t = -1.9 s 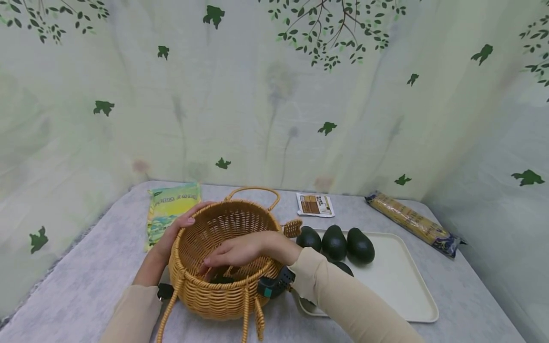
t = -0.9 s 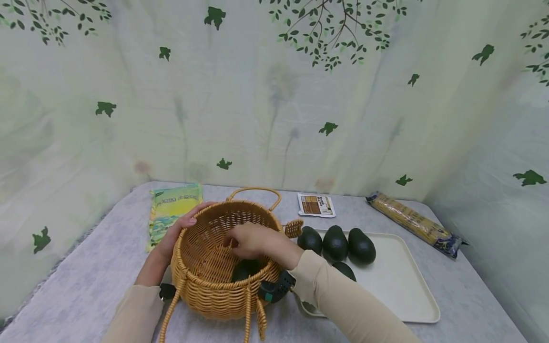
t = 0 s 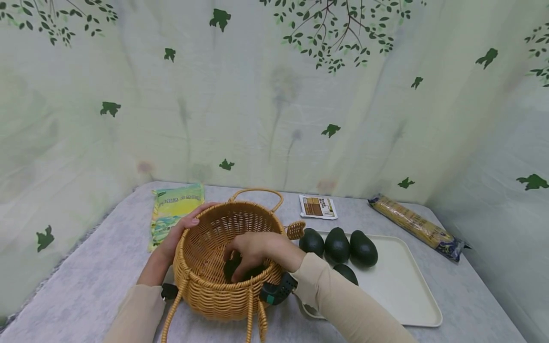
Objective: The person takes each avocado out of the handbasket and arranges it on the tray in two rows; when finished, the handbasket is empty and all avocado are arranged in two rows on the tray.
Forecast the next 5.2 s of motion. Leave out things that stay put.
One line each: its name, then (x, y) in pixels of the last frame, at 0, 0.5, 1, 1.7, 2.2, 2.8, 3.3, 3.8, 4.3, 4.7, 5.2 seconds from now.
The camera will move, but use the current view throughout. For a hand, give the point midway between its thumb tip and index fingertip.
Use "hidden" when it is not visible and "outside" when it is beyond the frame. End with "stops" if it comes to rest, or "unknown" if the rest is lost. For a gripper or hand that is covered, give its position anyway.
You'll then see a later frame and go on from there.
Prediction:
dark green avocado: (238, 270) (244, 266) (241, 265) (229, 251) (228, 241) (248, 240) (274, 242) (298, 251) (324, 257) (338, 262) (341, 266)
right hand: (222, 271) (221, 262) (223, 266) (211, 248) (213, 235) (234, 233) (262, 234) (287, 243) (314, 247) (326, 252) (329, 257)

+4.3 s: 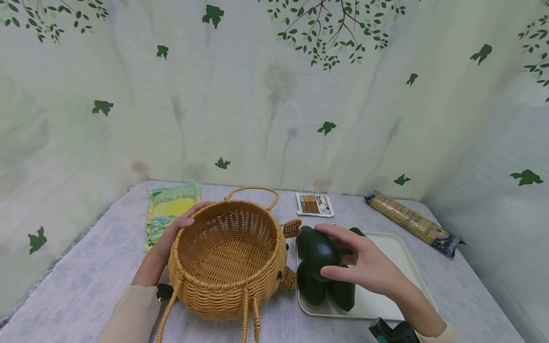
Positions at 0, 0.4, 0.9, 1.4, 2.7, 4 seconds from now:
dark green avocado: (320, 255) (334, 260) (337, 264) (339, 266) (333, 270) hidden
right hand: (310, 245) (322, 251) (325, 255) (326, 257) (320, 259) (321, 239)

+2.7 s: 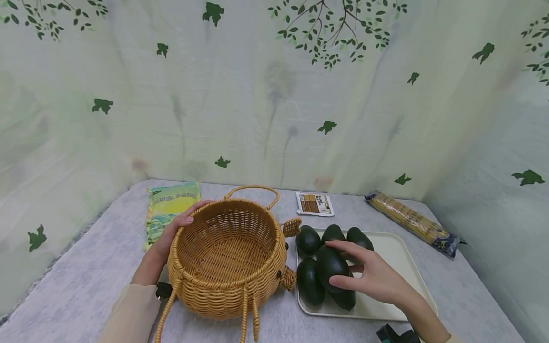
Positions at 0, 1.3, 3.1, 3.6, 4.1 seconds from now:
dark green avocado: (333, 270) hidden hidden (367, 306) (372, 277)
right hand: (320, 259) (321, 239) unknown

